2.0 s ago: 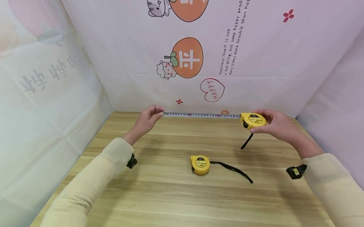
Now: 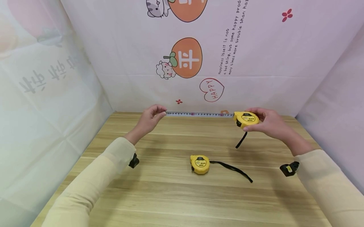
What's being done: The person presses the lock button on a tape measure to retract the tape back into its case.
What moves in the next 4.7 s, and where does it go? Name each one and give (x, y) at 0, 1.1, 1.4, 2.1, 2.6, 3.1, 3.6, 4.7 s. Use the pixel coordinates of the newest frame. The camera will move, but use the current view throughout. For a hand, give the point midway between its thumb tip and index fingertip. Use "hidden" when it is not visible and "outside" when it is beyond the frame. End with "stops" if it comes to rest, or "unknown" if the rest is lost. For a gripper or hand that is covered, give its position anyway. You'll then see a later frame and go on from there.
yellow tape measure: (247, 120) (244, 119) (243, 119) (241, 118) (241, 118) (240, 118) (239, 118) (236, 119)
left hand: (169, 112) (174, 112) (175, 111) (175, 111) (175, 111) (177, 111) (178, 111) (181, 112)
right hand: (248, 120) (245, 119) (244, 119) (242, 119) (243, 119) (242, 119) (241, 119) (237, 119)

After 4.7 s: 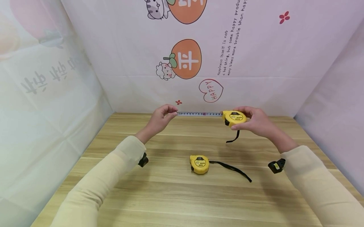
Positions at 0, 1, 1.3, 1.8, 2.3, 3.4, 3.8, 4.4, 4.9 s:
yellow tape measure: (235, 119) (231, 119) (230, 118) (229, 118) (227, 118) (225, 119) (224, 118) (220, 119) (218, 119)
left hand: (181, 112) (183, 112) (183, 112) (184, 112) (185, 113) (188, 113) (189, 113) stops
right hand: (236, 119) (233, 119) (231, 118) (230, 119) (229, 119) (226, 119) (225, 119) (222, 120) (219, 119)

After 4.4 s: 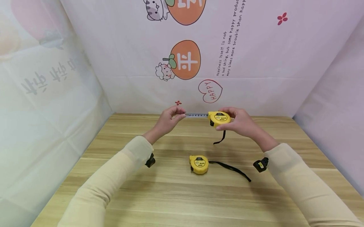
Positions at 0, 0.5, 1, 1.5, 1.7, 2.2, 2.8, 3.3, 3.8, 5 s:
yellow tape measure: (220, 119) (217, 119) (215, 118) (214, 118) (213, 118) (211, 118) (209, 118) (208, 118) stops
left hand: (189, 114) (191, 114) (192, 113) (193, 114) (194, 114) (195, 113) (197, 113) stops
right hand: (221, 120) (219, 119) (216, 119) (215, 119) (214, 119) (213, 118) (211, 119) (209, 119) stops

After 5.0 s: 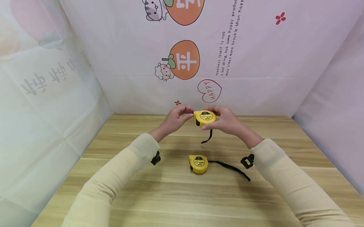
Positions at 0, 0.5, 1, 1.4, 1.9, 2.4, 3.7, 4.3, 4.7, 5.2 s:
yellow tape measure: (205, 119) (206, 117) (206, 117) (206, 117) (205, 121) (202, 124) (200, 130) (198, 133) (197, 135) (197, 137)
left hand: (198, 114) (199, 113) (201, 116) (202, 117) (202, 121) (199, 125) (197, 131) (196, 134) (195, 135) (196, 137)
right hand: (206, 119) (207, 118) (207, 118) (207, 119) (206, 122) (204, 126) (202, 131) (200, 134) (199, 136) (200, 137)

